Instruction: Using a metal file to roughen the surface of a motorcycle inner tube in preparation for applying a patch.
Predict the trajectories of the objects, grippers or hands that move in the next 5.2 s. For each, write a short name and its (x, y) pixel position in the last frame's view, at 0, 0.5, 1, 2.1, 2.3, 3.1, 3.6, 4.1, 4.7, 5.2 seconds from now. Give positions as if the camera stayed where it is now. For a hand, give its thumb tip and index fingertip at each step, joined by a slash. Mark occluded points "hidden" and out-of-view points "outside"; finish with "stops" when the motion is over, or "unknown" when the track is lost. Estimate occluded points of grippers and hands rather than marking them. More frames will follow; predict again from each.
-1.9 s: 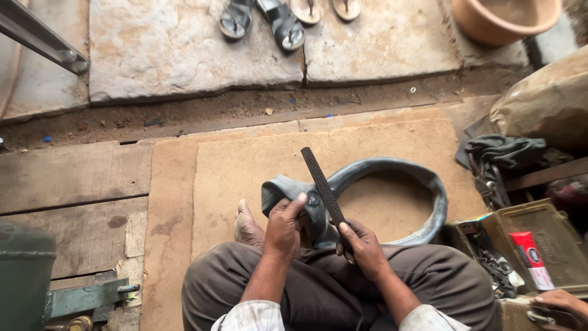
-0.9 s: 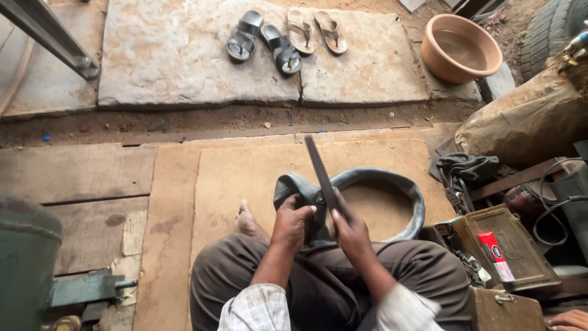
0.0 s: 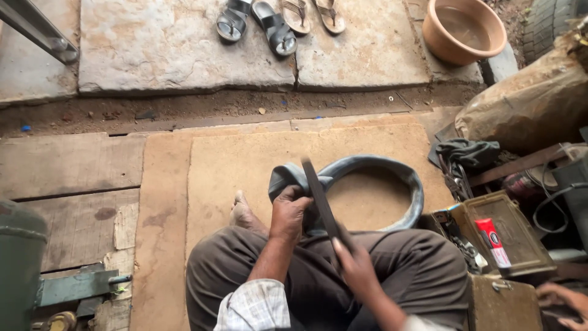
metal file: (322, 208) (326, 220) (316, 206) (358, 162) (330, 177) (313, 190) (327, 218) (331, 195) (346, 220) (340, 196)
grey rubber inner tube: (352, 163) (352, 162) (356, 162) (357, 166) (357, 165) (354, 163) (353, 161) (358, 161) (352, 161) (333, 146)
left hand: (310, 198)/(310, 192) (307, 194)/(307, 183) (304, 194)/(304, 182) (309, 198)/(307, 181) (308, 197)/(306, 181) (308, 197)/(309, 187) (307, 195)/(306, 184) (309, 192)/(310, 181) (279, 180)/(291, 183) (296, 183)/(309, 185)
right hand: (336, 244)/(333, 221) (343, 257)/(342, 232) (334, 240)/(332, 220) (376, 185)/(375, 184) (352, 206)/(349, 201) (327, 225)/(324, 206) (341, 251)/(336, 236) (338, 234)/(340, 227) (360, 232)/(364, 225) (318, 191)/(318, 186)

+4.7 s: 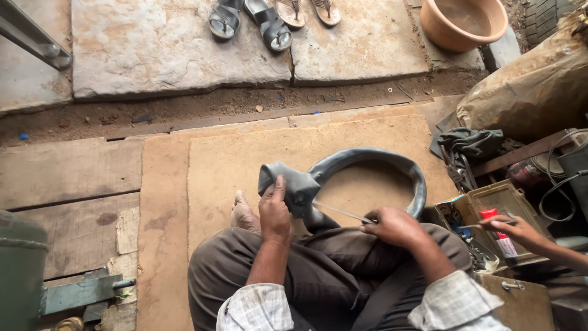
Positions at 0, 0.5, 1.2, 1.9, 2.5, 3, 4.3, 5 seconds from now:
metal file: (347, 214) (341, 191) (332, 156) (301, 191) (315, 206) (312, 209) (308, 216) (293, 185)
grey rubber inner tube: (351, 154) (331, 140) (319, 139) (322, 139) (330, 140) (333, 141) (323, 138) (326, 140)
left hand: (278, 177)/(290, 179) (295, 180)/(308, 181) (264, 177)/(275, 176) (258, 182)/(270, 178) (279, 205)/(290, 202) (276, 197)/(289, 200) (299, 215)/(298, 206) (297, 214)/(293, 199)
right hand: (362, 226)/(365, 219) (318, 186)/(318, 181) (328, 181)/(326, 175) (314, 215)/(305, 218) (329, 231)/(324, 239) (327, 233)/(322, 241) (324, 247)/(321, 219) (306, 213)/(303, 187)

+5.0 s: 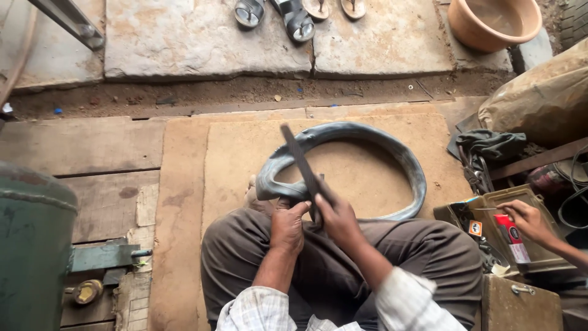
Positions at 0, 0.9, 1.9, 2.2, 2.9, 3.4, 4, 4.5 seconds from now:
metal file: (306, 172) (328, 222) (319, 168) (318, 190) (302, 160) (305, 174) (310, 177) (319, 207)
right hand: (317, 200)/(315, 175) (346, 257)/(342, 231) (328, 199)/(333, 174) (335, 222)/(332, 205) (318, 197)/(314, 180) (324, 210)/(319, 197) (327, 209)/(322, 195) (338, 244)/(334, 223)

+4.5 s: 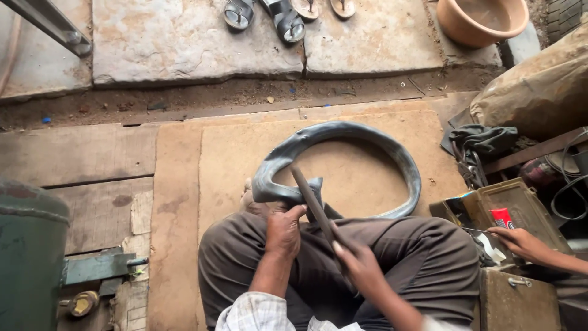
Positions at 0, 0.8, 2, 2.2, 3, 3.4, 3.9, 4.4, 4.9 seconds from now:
metal file: (316, 210) (297, 164) (298, 175) (318, 196) (326, 223) (318, 184) (308, 163) (304, 182) (318, 212)
right hand: (336, 246)/(332, 225) (316, 197)/(312, 181) (315, 206)/(312, 189) (341, 231)/(336, 212) (349, 261)/(343, 238) (337, 220)/(333, 201) (322, 196)/(320, 176) (321, 217)/(317, 197) (336, 252)/(332, 228)

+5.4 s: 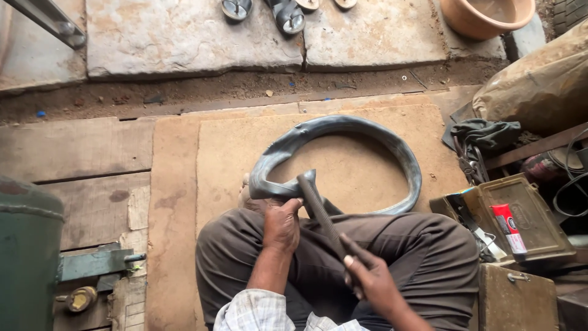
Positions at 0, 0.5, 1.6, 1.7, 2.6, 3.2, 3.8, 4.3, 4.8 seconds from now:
metal file: (324, 221) (322, 188) (312, 168) (322, 194) (316, 179) (324, 207) (320, 201) (328, 223) (330, 205)
left hand: (300, 198)/(297, 184) (309, 203)/(307, 190) (312, 203)/(312, 190) (311, 203)/(313, 191) (314, 204)/(315, 194) (313, 201)/(315, 196) (317, 205)/(320, 201) (309, 201)/(309, 195) (309, 201)/(308, 193)
right hand: (344, 259)/(339, 236) (342, 226)/(338, 206) (324, 204)/(325, 183) (339, 234)/(336, 214) (328, 214)/(328, 194) (338, 240)/(334, 218) (335, 237)/(332, 216) (348, 257)/(343, 233) (351, 239)/(346, 219)

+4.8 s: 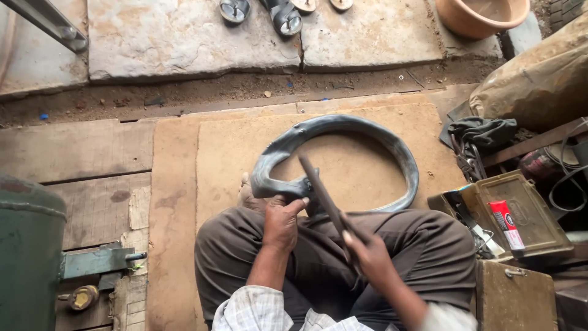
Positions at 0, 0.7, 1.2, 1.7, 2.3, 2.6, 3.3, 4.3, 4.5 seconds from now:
metal file: (326, 202) (329, 185) (328, 188) (310, 197) (315, 194) (312, 196) (319, 196) (324, 194) (331, 196)
left hand: (305, 199)/(304, 191) (306, 193)/(303, 179) (270, 181)/(288, 181) (273, 177)/(281, 193) (268, 172)/(280, 171) (268, 173)/(282, 177) (307, 202)/(301, 183) (314, 208)/(312, 196) (312, 207)/(312, 193)
right hand: (346, 236)/(341, 217) (337, 227)/(333, 220) (337, 220)/(331, 231) (326, 225)/(320, 239) (331, 221)/(322, 231) (328, 221)/(321, 233) (333, 223)/(323, 223) (335, 221)/(328, 223) (342, 226)/(341, 205)

